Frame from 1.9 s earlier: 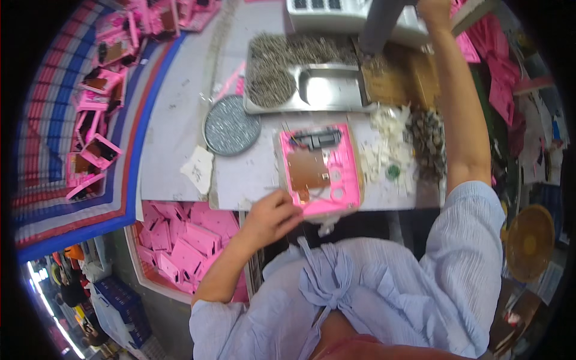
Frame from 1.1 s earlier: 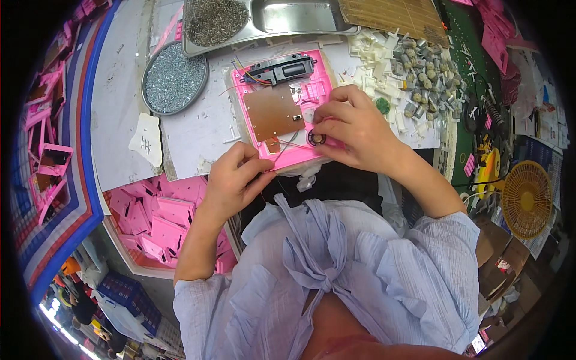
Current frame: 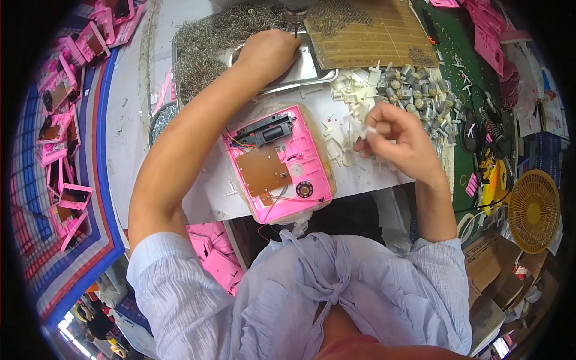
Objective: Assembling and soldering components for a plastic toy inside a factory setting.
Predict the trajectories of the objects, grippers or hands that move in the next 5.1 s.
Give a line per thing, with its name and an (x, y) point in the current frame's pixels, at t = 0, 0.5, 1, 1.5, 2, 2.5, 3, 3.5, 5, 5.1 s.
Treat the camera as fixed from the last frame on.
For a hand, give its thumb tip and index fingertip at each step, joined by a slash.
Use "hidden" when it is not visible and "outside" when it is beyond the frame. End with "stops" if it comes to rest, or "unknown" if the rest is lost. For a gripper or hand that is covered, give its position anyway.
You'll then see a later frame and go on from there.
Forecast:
white plastic part with stem: (371, 131) (338, 171) (315, 207) (316, 210) (386, 172) (385, 166) (319, 168) (300, 168) stops
left hand: (296, 51)/(293, 44) (264, 171)/(265, 166) (265, 224)/(271, 223) (278, 224)/(287, 221) (303, 163)/(303, 153) (305, 159)/(301, 153) (276, 168)/(275, 164) (281, 166)/(278, 164) (284, 168)/(281, 169) (282, 168)/(281, 169)
right hand: (369, 140)/(367, 134) (344, 181)/(340, 158) (330, 212)/(318, 197) (331, 214)/(320, 199) (389, 182)/(375, 158) (386, 177)/(375, 152) (333, 172)/(322, 158) (323, 173)/(313, 162) (318, 174)/(309, 165) (317, 176)/(307, 167)

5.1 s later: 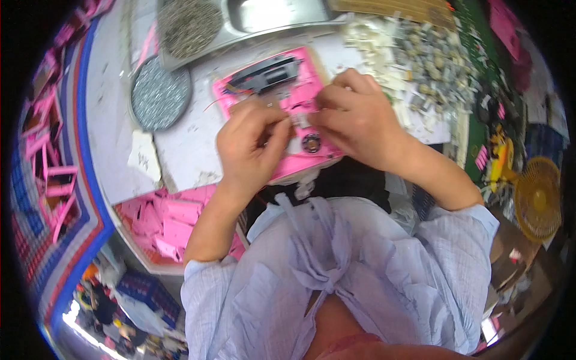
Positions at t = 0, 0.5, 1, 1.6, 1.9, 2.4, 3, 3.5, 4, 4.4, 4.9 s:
small silver motor: hidden hidden (375, 116) (404, 138) (412, 150) (406, 131) (409, 136) (408, 132) (417, 96) (393, 98) (397, 101)
left hand: (285, 120)/(284, 120) (277, 122)/(276, 118) (363, 123)/(344, 123) (408, 124)/(382, 148) (414, 98)/(391, 101) outside outside outside (370, 13)/(364, 13) (295, 134)/(303, 126) (309, 164)/(314, 155)
right hand: (325, 130)/(315, 119) (421, 111)/(414, 100) (371, 129)/(375, 103) (407, 148)/(405, 126) (415, 157)/(400, 112) (412, 150)/(395, 110) (415, 155)/(398, 115) (414, 154)/(398, 113) (417, 116)/(411, 76) (396, 111)/(389, 87) (396, 115)/(389, 84)

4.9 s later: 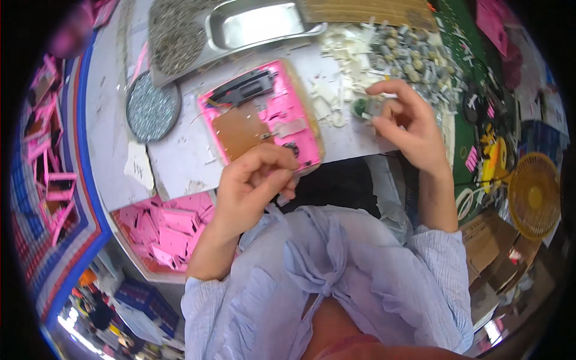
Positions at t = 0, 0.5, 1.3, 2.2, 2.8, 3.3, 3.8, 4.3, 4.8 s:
small silver motor: (373, 107) (300, 148) (294, 159) (317, 130) (284, 103) (278, 105) hidden hidden hidden
left hand: (286, 172)/(291, 163) (286, 165)/(284, 147) (283, 167)/(277, 160) (274, 136)/(269, 120) (239, 129)/(231, 114) (239, 138)/(232, 138) (242, 138)/(234, 135) (222, 119)/(216, 113) (225, 121)/(213, 109)
right hand: (372, 121)/(365, 91) (306, 165)/(293, 133) (310, 170)/(305, 156) (331, 138)/(327, 121) (296, 106)/(293, 92) (291, 103)/(284, 93) (248, 122)/(236, 117) (255, 130)/(248, 121) (279, 108)/(275, 100)

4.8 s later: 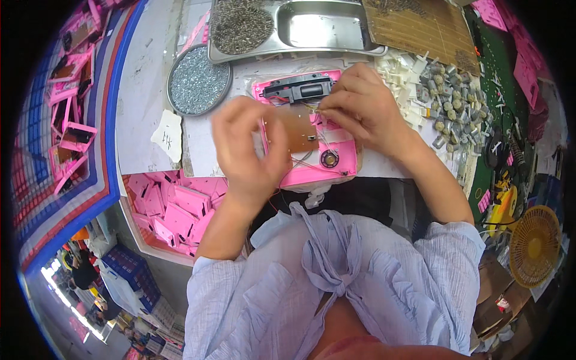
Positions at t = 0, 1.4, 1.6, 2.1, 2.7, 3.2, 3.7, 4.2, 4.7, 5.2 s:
black soldering iron: hidden hidden (525, 193) (415, 177) (386, 172) (387, 177) (395, 169) (386, 164) stops
left hand: (275, 115)/(269, 100) (326, 119)/(324, 113) (326, 121)/(323, 116) (324, 119)/(324, 116) (325, 121)/(325, 118) (325, 121)/(324, 117) (322, 115)/(326, 107) stops
right hand: (328, 115)/(327, 106) (520, 195)/(517, 186) (533, 200)/(528, 186) (399, 185)/(414, 166) (372, 177)/(383, 162) (372, 181)/(386, 170) (381, 172)/(395, 158) (371, 166)/(383, 152) (367, 170)/(374, 161) (370, 171)/(379, 161)

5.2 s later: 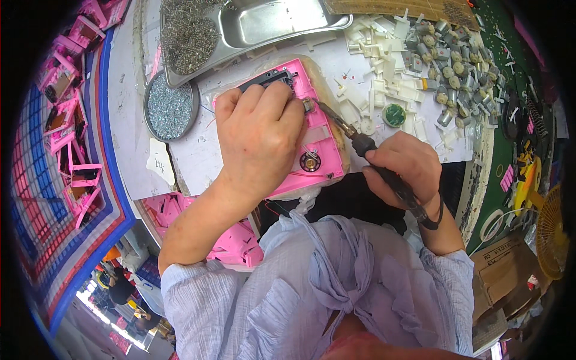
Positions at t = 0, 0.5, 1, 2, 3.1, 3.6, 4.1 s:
black soldering iron: (378, 160) (384, 164) (388, 162) (366, 144) (357, 104) (348, 148) (343, 148)
left hand: (294, 113)/(295, 108) (292, 115)/(296, 109) (298, 121)/(297, 101) (247, 124)/(240, 116) (269, 117)/(259, 117) (265, 113)/(256, 117) (265, 111)/(256, 114)
right hand: (363, 167)/(367, 157) (371, 166)/(376, 158) (376, 165)/(383, 154) (350, 151)/(356, 126) (337, 122)/(339, 89) (338, 151)/(335, 134) (336, 148)/(330, 136)

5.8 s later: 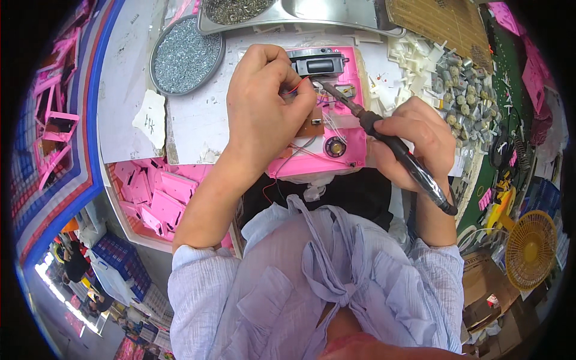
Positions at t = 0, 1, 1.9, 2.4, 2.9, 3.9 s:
black soldering iron: (387, 138) (427, 158) (429, 164) (405, 181) stops
left hand: (303, 86)/(292, 86) (321, 134)/(340, 127) (323, 134)/(327, 125) stops
right hand: (374, 136)/(381, 121) (414, 157)/(431, 138) (407, 164)/(421, 145) (390, 180)/(395, 168) stops

